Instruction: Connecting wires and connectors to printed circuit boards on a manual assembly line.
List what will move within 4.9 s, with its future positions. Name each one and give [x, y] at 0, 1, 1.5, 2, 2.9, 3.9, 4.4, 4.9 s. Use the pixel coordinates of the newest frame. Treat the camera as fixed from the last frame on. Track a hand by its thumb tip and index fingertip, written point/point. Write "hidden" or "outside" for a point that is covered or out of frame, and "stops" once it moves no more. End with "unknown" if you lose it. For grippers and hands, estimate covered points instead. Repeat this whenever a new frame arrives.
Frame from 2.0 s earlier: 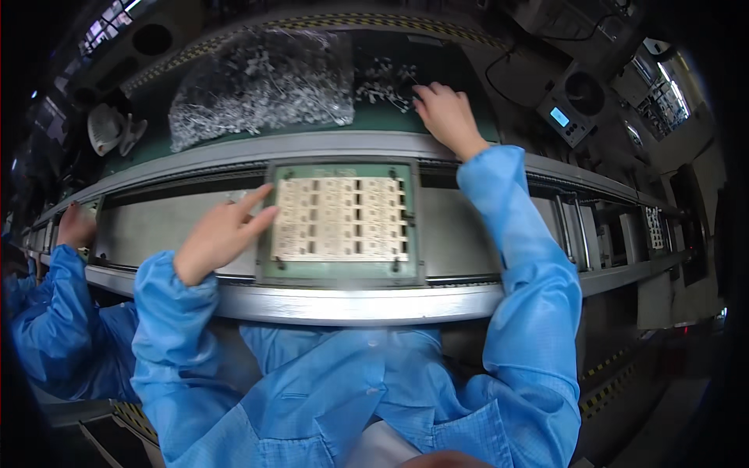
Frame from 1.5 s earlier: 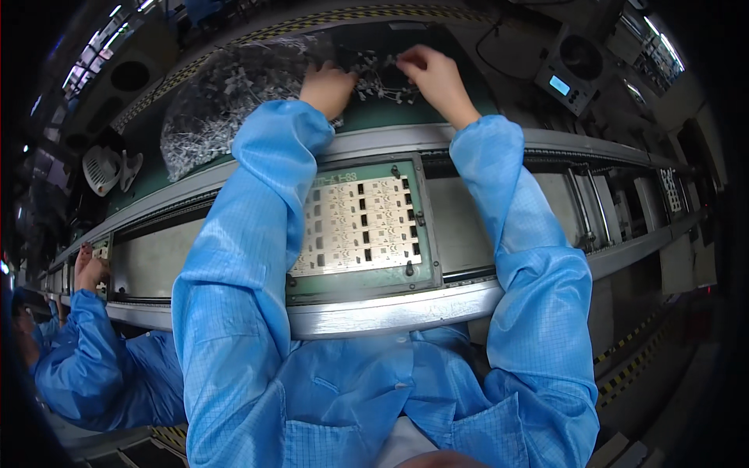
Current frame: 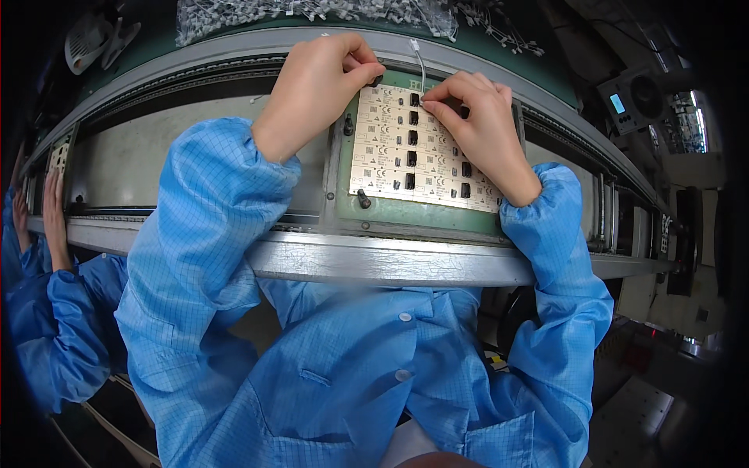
short wire with white connectors: [259, 98] [362, 52] [362, 58] hidden hidden [373, 76] stops
short wire with white connectors: hidden hidden [524, 65] [502, 97] [475, 90] stops
short wire with white connectors: hidden hidden hidden hidden hidden [376, 76] [391, 93] [385, 93]
left hand: [376, 67]/[367, 66] [363, 89]/[357, 84] [353, 96]/[355, 89] [448, 14]/[448, 5] outside [359, 112]/[357, 110] [362, 140]/[361, 129] [433, 42]/[435, 36]
right hand: [429, 105]/[432, 103] [459, 38]/[462, 38] [550, 88]/[550, 82] [491, 127]/[496, 122] [486, 133]/[477, 124] [507, 52]/[515, 52] [530, 32]/[533, 39] [530, 84]/[536, 82]

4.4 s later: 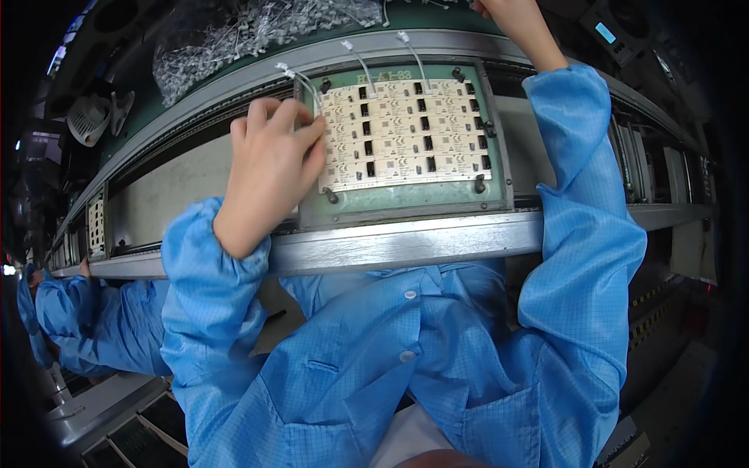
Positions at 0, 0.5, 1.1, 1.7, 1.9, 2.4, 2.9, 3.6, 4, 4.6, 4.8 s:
short wire with white connectors: hidden [440, 4] [423, 69] [436, 68] [439, 70] [439, 69] hidden hidden hidden [436, 80] [436, 80]
short wire with white connectors: hidden hidden hidden [324, 81] [328, 77] [355, 108] [354, 106] [336, 74] [320, 73] [311, 62] [353, 96]
short wire with white connectors: hidden hidden hidden [330, 62] [325, 62] [342, 93] [347, 65] [379, 56] [381, 42] [386, 16] [405, 52]
left hand: [319, 143]/[318, 133] [375, 31]/[376, 24] outside [313, 124]/[313, 113] [312, 126]/[313, 115] [331, 145]/[329, 141] [330, 150]/[330, 143] [295, 104]/[294, 100] [269, 91]/[280, 90] [292, 96]/[285, 87] [325, 128]/[321, 126]
right hand: outside [473, 31]/[479, 27] [444, 101]/[442, 95] [451, 108]/[450, 105] [453, 106]/[451, 103] [458, 109]/[453, 102] [380, 100]/[353, 86] [376, 60]/[341, 12] [370, 74]/[359, 54] [402, 16]/[398, 6] [426, 54]/[416, 42]

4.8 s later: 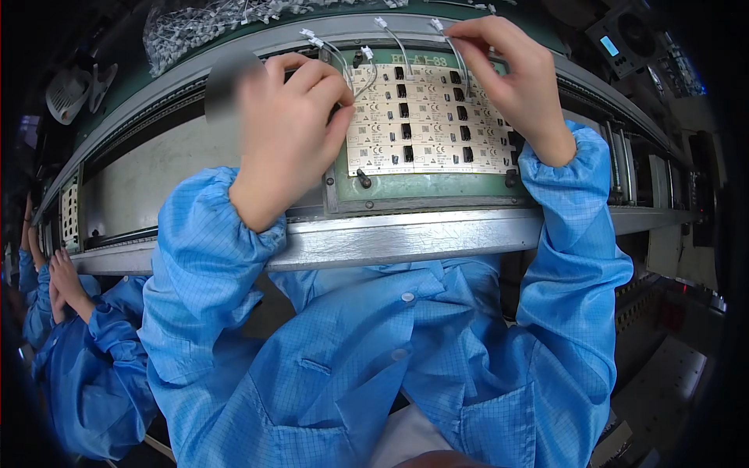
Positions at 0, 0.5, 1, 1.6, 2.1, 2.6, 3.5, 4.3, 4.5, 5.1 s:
short wire with white connectors: [442, 37] [454, 62] [441, 49] [487, 51] [475, 79] [469, 80] stops
short wire with white connectors: hidden hidden hidden hidden hidden [416, 16] [400, 46] [398, 49] [408, 51] [402, 59]
short wire with white connectors: [497, 24] [497, 24] [497, 24] [497, 24] [497, 24] [497, 24] [498, 11] [503, 14] [505, 14] [454, 77]
left hand: [345, 106]/[341, 102] [337, 114]/[340, 109] [336, 117]/[339, 110] outside outside [375, 10]/outside [400, 86]/[399, 82] [387, 92]/[388, 86] [391, 99]/[397, 88] outside
right hand: [462, 44]/[452, 30] [457, 47]/[459, 40] [448, 33]/[452, 32] [509, 67]/[505, 56] [477, 110]/[477, 104] [473, 119]/[473, 115] [494, 35]/[497, 30] [520, 16]/[526, 17] [527, 25]/[529, 19] [477, 105]/[475, 97]

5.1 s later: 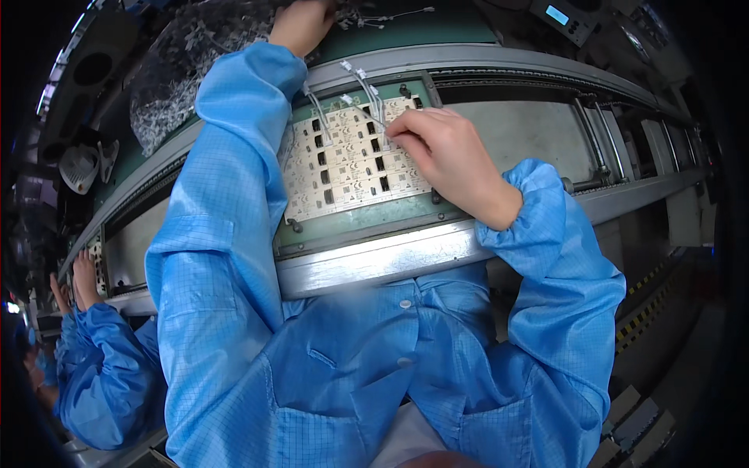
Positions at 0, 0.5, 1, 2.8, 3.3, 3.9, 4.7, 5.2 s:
short wire with white connectors: [367, 116] [378, 124] [378, 125] stops
short wire with white connectors: hidden [291, 63] [250, 100] [278, 154] [279, 152] [275, 147] hidden hidden
left hand: [324, 15]/[325, 8] [233, 62]/[243, 53] [210, 118]/[219, 96] [282, 200]/[283, 195] [280, 195]/[279, 190] [286, 191]/[285, 187] [366, 38]/[372, 26] outside
right hand: [397, 134]/[393, 127] [402, 156]/[404, 154] [418, 167]/[413, 160] [433, 23]/[434, 19] [422, 50]/[425, 47] [420, 50]/[421, 47] [428, 43]/[425, 34] [424, 40]/[423, 33]

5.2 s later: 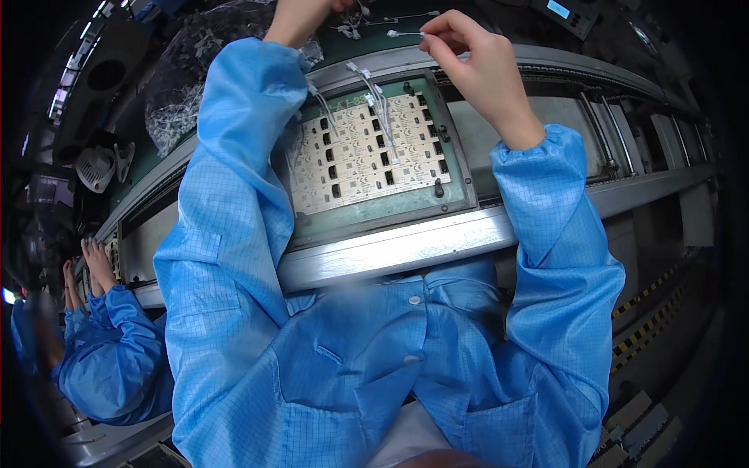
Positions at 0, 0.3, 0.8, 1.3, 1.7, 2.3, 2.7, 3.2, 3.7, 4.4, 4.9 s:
short wire with white connectors: [407, 34] [400, 105] [338, 124] stops
short wire with white connectors: [357, 9] [313, 51] [226, 178] [252, 155] [259, 162] [267, 154] [287, 169] [291, 168] [289, 172] [293, 169] [299, 172]
left hand: outside [279, 82]/[275, 69] [269, 183]/[266, 168] [267, 181]/[263, 164] [273, 184]/[269, 172] [286, 201]/[284, 192] [300, 204]/[299, 199] [306, 208]/[302, 203] [302, 206]/[300, 203] [301, 203]/[300, 197] [308, 203]/[307, 195]
right hand: [427, 41]/[427, 34] [382, 106]/[382, 97] [356, 150]/[357, 144] [359, 150]/[359, 142] [363, 150]/[359, 144] [379, 51]/[378, 42] [386, 39]/[391, 32] [426, 17]/outside [423, 24]/[423, 23] [435, 11]/[435, 3] [434, 19]/[438, 12]

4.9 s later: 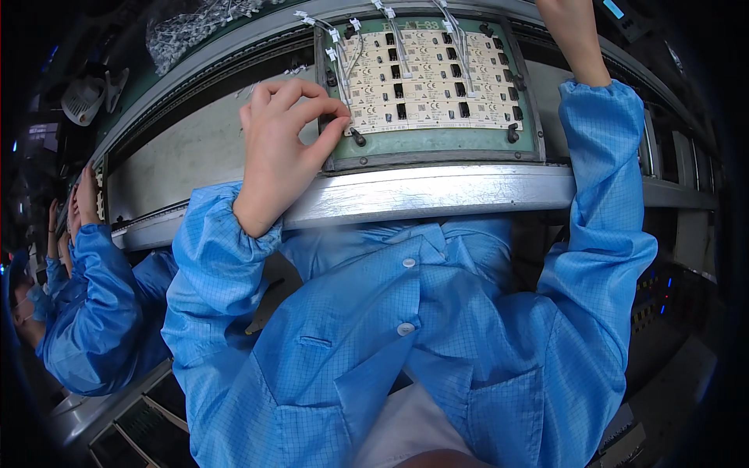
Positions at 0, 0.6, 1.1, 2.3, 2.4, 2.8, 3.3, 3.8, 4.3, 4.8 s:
short wire with white connectors: hidden hidden outside [462, 63] [464, 63] [461, 61] [467, 65] stops
short wire with white connectors: hidden hidden hidden hidden outside outside [351, 7] [407, 35] [391, 30] [385, 34]
left hand: [338, 124]/[339, 115] [330, 142]/[335, 128] outside outside outside outside [336, 33]/[350, 4] [408, 88]/[406, 88] [392, 85]/[389, 81] [387, 85]/[386, 85]
right hand: outside outside [525, 29]/[510, 16] [477, 110]/[479, 104] [480, 108]/[482, 104] [485, 103]/[485, 96] outside outside outside outside

